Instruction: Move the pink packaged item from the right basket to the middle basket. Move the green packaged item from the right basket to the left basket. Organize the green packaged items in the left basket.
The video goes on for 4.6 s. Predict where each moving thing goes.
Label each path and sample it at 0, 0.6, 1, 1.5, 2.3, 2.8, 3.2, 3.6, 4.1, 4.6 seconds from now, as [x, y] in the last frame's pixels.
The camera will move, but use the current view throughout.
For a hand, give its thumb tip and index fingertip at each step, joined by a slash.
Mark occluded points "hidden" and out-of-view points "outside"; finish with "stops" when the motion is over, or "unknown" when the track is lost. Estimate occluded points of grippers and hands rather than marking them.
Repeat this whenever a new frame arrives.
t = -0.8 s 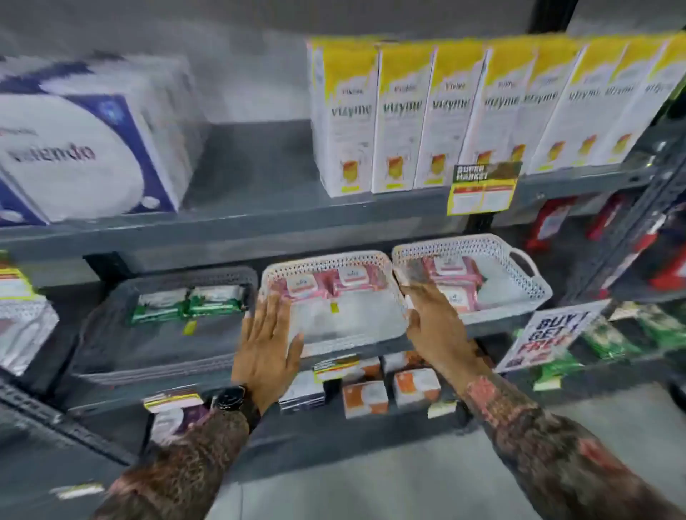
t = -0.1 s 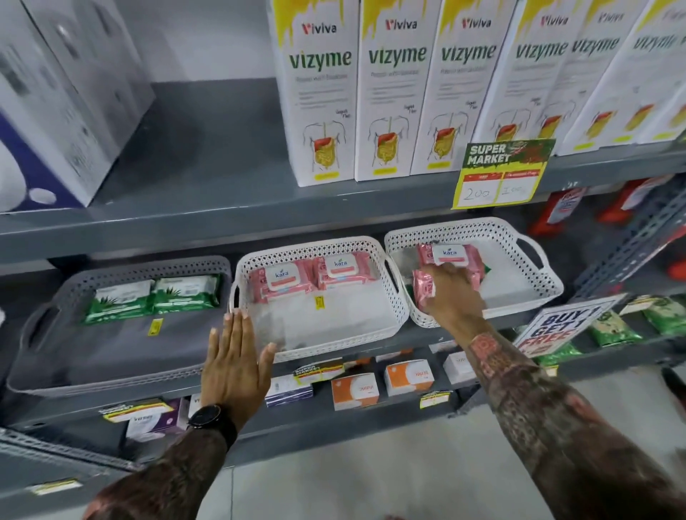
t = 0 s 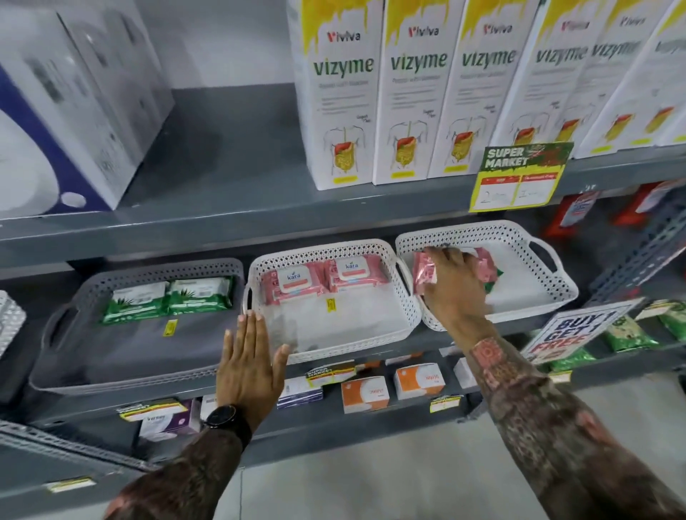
pink Kara wipes pack: [430, 269] [289, 307] [303, 306] stops
pink Kara wipes pack: [480, 264] [480, 264] [477, 260] [414, 239] [361, 296] stops
green wipes pack: hidden [435, 293] [435, 293] [435, 293] [433, 299] [417, 252] [169, 300] [112, 326] [136, 327] [136, 327]
green wipes pack: hidden [471, 269] [471, 269] [471, 269] [471, 269] [471, 269] [471, 269] [471, 269] [471, 269] [446, 260]
left hand: [284, 347]/[256, 318] [281, 347]/[256, 317] [282, 346]/[255, 317] [282, 346]/[257, 319] [282, 346]/[255, 318] [275, 345]/[253, 312] [76, 374]/[51, 358] [76, 381]/[49, 359] [223, 328]/[207, 300] [324, 328]/[298, 299]
right hand: [426, 287]/[426, 248] [291, 312]/[289, 276] [418, 257]/[439, 225] [413, 262]/[413, 223] [430, 290]/[409, 255] [420, 271]/[412, 234] [192, 318]/[164, 274] [138, 338]/[98, 301] [244, 292]/[231, 250] [447, 275]/[460, 243]

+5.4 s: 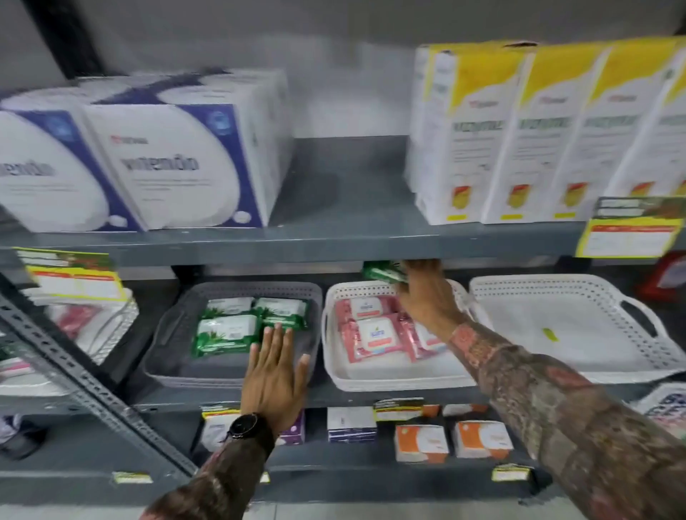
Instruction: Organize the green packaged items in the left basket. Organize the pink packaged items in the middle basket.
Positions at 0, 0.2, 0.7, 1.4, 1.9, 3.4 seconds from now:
green wipes pack: [386, 272] [285, 299] [274, 335] [268, 346] [267, 347] [279, 340]
left hand: [303, 356]/[284, 328] [229, 369]/[207, 343] [212, 346]/[205, 321] [205, 357]/[220, 326] [235, 324]/[228, 302] [375, 357]/[375, 323]
right hand: [401, 289]/[400, 259] [300, 322]/[292, 284] [274, 352]/[272, 302] [284, 348]/[260, 326] [249, 326]/[267, 301] [426, 357]/[420, 317]

